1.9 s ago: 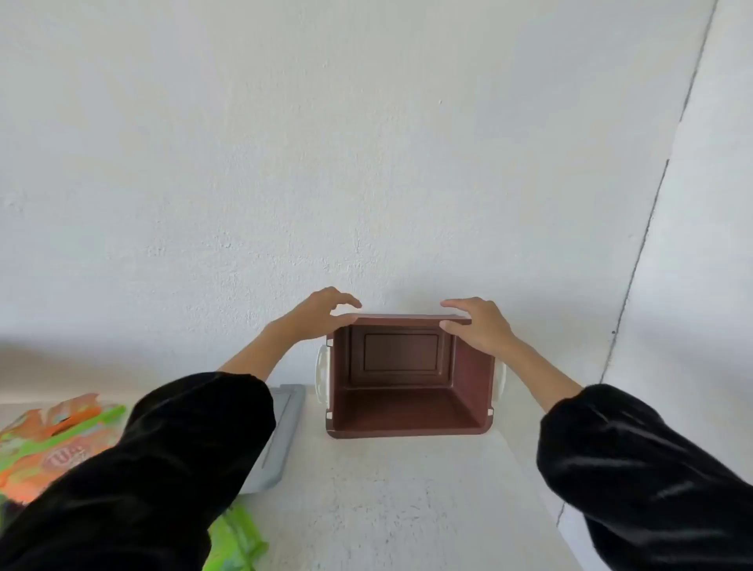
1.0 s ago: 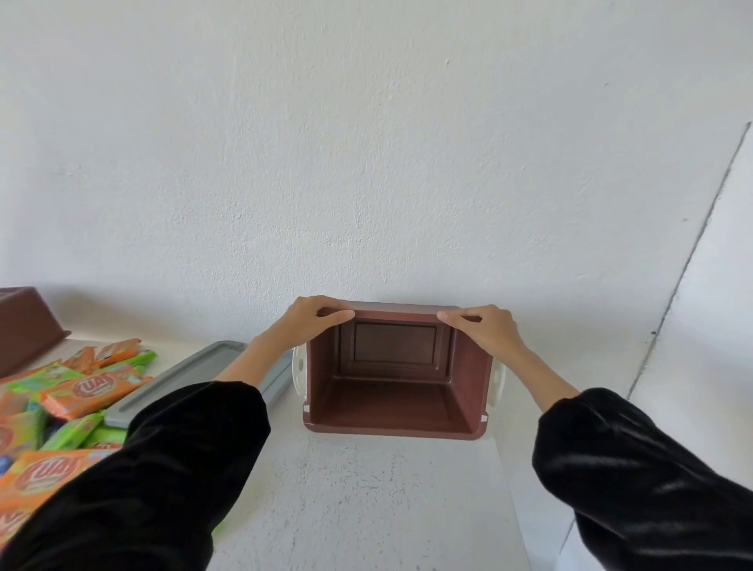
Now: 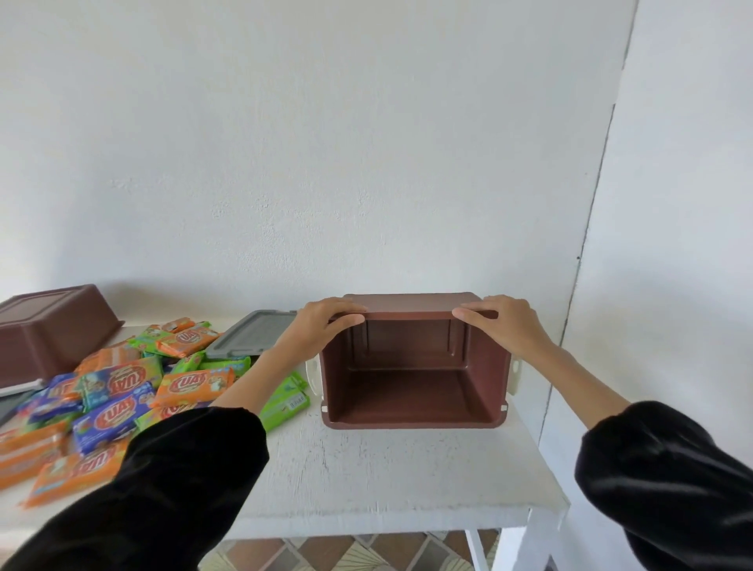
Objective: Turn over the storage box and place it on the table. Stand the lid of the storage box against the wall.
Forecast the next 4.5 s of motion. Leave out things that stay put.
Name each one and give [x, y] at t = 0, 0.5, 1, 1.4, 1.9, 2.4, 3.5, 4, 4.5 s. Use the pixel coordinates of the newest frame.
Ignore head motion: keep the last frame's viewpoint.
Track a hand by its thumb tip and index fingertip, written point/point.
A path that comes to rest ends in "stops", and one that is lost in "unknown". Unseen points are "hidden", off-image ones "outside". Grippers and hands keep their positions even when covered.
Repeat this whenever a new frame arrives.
brown storage box: [413, 361] [412, 368] [410, 352] [407, 371] [406, 372] [401, 385] stops
gray box lid: [259, 336] [259, 336] [259, 336] [259, 336] [259, 336] [259, 336] [283, 337] [296, 240] [389, 255]
left hand: [359, 317]/[367, 311] [354, 352]/[330, 312] [340, 334]/[321, 300] [350, 355]/[329, 314] [348, 352]/[323, 318] [329, 303]/[316, 286] [276, 324]/[253, 318] [283, 248]/[256, 213] [375, 273]/[360, 230]
right hand: [456, 310]/[460, 307] [466, 360]/[508, 311] [463, 318]/[484, 277] [461, 335]/[475, 307] [462, 326]/[479, 314] [406, 286]/[418, 263] [301, 329]/[304, 317] [323, 249]/[317, 211] [414, 266]/[410, 225]

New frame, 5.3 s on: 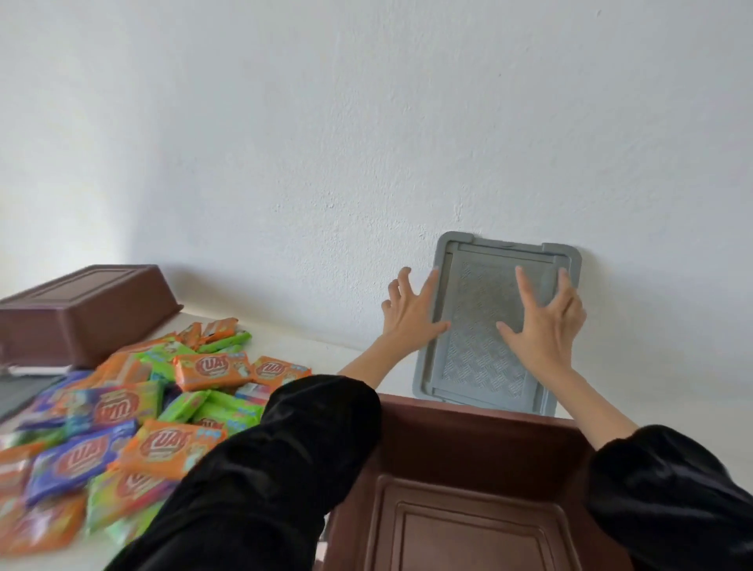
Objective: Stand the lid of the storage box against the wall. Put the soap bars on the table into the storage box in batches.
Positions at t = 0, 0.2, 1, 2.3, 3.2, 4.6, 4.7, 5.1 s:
gray box lid: [497, 326] [492, 307] stops
rainbow soap bar: [114, 405] [114, 405] [114, 405] [94, 350] [425, 516] [432, 533] [426, 540] outside
orange soap bar: [212, 370] [212, 370] [203, 371] [224, 326] [536, 525] [536, 537] [537, 544] hidden
left hand: [448, 322]/[433, 266] [358, 310]/[349, 272] [101, 418]/[110, 388] [126, 370]/[119, 323] [434, 536]/[441, 482] [449, 523]/[463, 484] [460, 509]/[474, 472] [253, 388]/[265, 384]
right hand: [498, 322]/[523, 268] [410, 311]/[423, 256] [189, 402]/[194, 357] [220, 353]/[221, 304] [525, 563]/[514, 482] [514, 543]/[502, 482] [499, 516]/[497, 477] [318, 391]/[318, 378]

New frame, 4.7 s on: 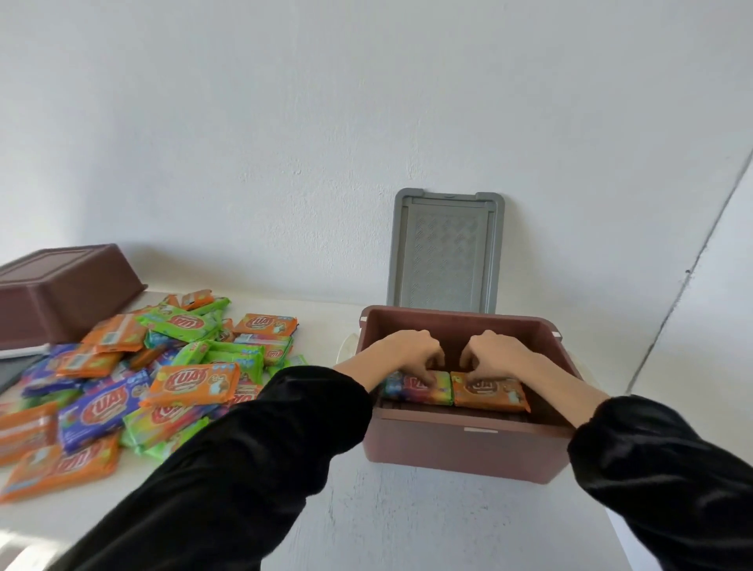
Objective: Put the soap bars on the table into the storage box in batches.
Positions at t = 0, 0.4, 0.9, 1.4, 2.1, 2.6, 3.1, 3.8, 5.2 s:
rainbow soap bar: [418, 386] [395, 398] [395, 398] [395, 398] [395, 398] [395, 398] [395, 398] [395, 398] hidden
blue soap bar: [104, 409] [104, 409] [109, 405] [79, 375] [364, 309] [414, 379] [418, 380] [413, 387] [413, 387]
orange soap bar: [191, 384] [191, 384] [177, 386] [192, 358] [458, 310] [491, 377] [488, 385] [484, 393] [484, 393]
orange soap bar: [61, 466] [61, 466] [61, 466] [61, 466] [61, 466] [61, 466] [61, 466] [61, 466] [71, 429]
rainbow soap bar: [167, 418] [167, 418] [167, 418] [167, 418] [167, 418] [167, 418] [167, 418] hidden [174, 354]
left hand: [435, 383]/[441, 361] [267, 315]/[274, 313] [106, 435]/[111, 380] [86, 407]/[85, 349] [368, 331]/[383, 287] [417, 395]/[427, 359] [415, 395]/[445, 357] [371, 297]/[373, 292] [91, 444]/[81, 406]
right hand: [462, 381]/[458, 361] [321, 311]/[318, 304] [169, 421]/[151, 372] [184, 385]/[160, 343] [448, 332]/[424, 281] [480, 393]/[460, 347] [479, 394]/[465, 358] [394, 310]/[396, 294] [165, 391]/[147, 339]

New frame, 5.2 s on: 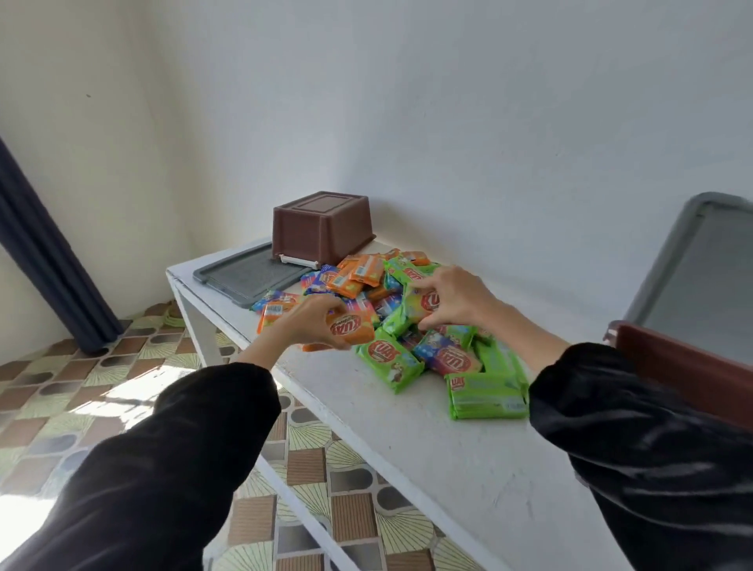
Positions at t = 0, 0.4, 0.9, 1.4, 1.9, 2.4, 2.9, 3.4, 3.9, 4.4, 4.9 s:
orange soap bar: [339, 328] [540, 299] [682, 397] [668, 417] stops
rainbow soap bar: [429, 301] [661, 315] outside outside outside outside stops
green soap bar: [422, 315] [422, 315] [422, 315] [422, 315] [422, 315] [416, 314] [410, 313] [409, 314] [406, 288] [393, 318] [407, 329]
green soap bar: [455, 317] [455, 317] [455, 317] [455, 317] [455, 317] [455, 317] [455, 317] [453, 314] [466, 313] [466, 320] [479, 317]
left hand: [352, 346]/[348, 315] [537, 323]/[541, 284] [697, 425]/[706, 380] [688, 446]/[703, 407] [698, 450]/[709, 413] [552, 281]/[551, 276] [412, 321]/[398, 297] [422, 319]/[395, 309] [413, 303]/[397, 271] [401, 335]/[390, 303] [417, 343]/[405, 313]
right hand: [414, 329]/[407, 281] [621, 339]/[625, 279] outside outside [741, 477]/[739, 418] [610, 312]/[613, 282] [445, 323]/[443, 297] [440, 319]/[443, 301] [464, 309]/[477, 324] [473, 308]/[473, 307] [467, 315]/[474, 300]

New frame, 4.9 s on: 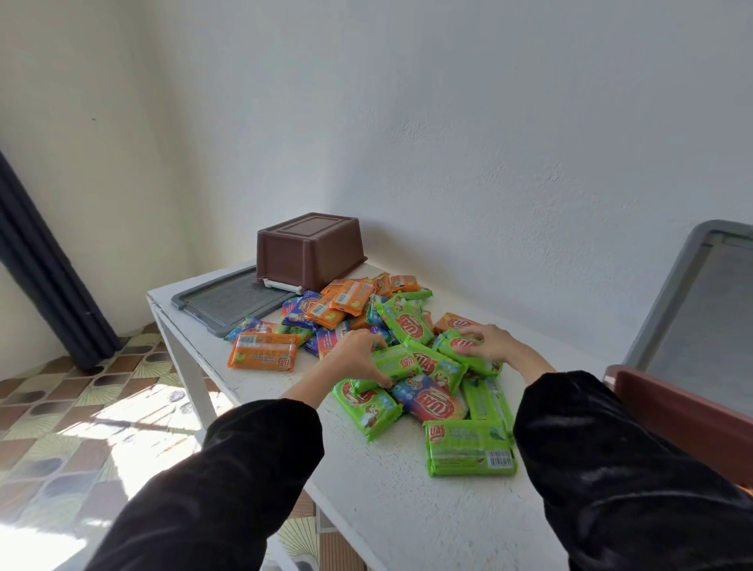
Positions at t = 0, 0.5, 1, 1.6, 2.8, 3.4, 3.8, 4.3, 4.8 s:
green soap bar: [386, 365] [386, 364] [439, 320] [747, 458] [694, 485] stops
green soap bar: [466, 352] [465, 350] [523, 302] outside hidden outside stops
green soap bar: [367, 406] [367, 406] [367, 406] [367, 406] [367, 406] [370, 408] [363, 403] [518, 328] [698, 471]
rainbow soap bar: [428, 399] [428, 399] [428, 399] [428, 399] [428, 399] [417, 396] [417, 376] [635, 336] outside
left hand: [395, 382]/[385, 346] [394, 382]/[384, 347] [444, 342]/[442, 302] [733, 483]/outside [519, 339]/[522, 326] [360, 430]/[390, 383] [363, 424]/[380, 376] [515, 357]/[526, 303] [717, 509]/[720, 445]
right hand: [452, 350]/[461, 332] [469, 379]/[458, 328] [523, 332]/[515, 275] outside [568, 372]/[570, 330] [409, 423]/[418, 365] [407, 399]/[434, 366] [615, 361]/[623, 302] outside

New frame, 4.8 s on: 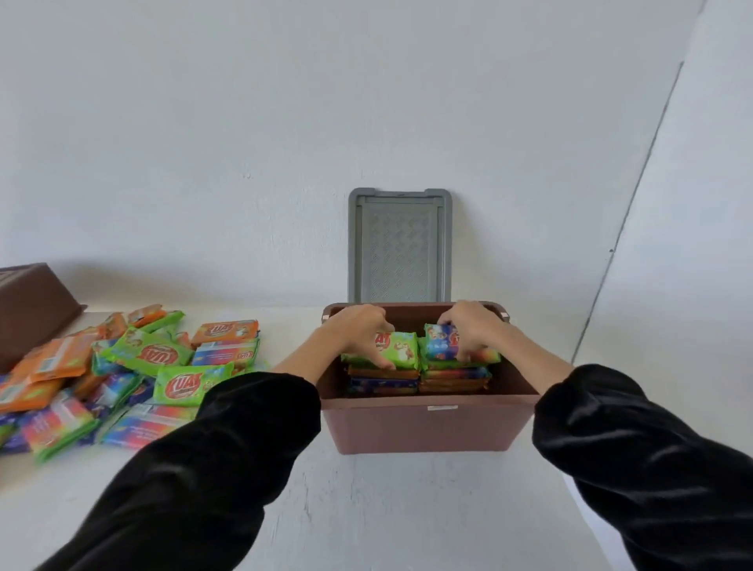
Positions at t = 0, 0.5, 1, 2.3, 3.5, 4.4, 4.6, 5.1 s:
green soap bar: [148, 352] [148, 352] [148, 352] [164, 356] [397, 380] [395, 422] [404, 421] [402, 414]
green soap bar: [192, 384] [192, 384] [192, 384] [182, 384] [467, 369] [445, 406] stops
left hand: [397, 364]/[394, 327] [406, 356]/[410, 328] [384, 322]/[385, 307] [147, 374]/[169, 334] [413, 389]/[401, 362] [372, 435]/[375, 408] [382, 431]/[391, 409] [402, 426]/[404, 397]
right hand: [454, 360]/[439, 324] [446, 366]/[425, 323] [401, 331]/[397, 299] [190, 405]/[169, 357] [478, 398]/[427, 351] [447, 411]/[433, 390] [444, 407]/[429, 390] [440, 401]/[417, 380]

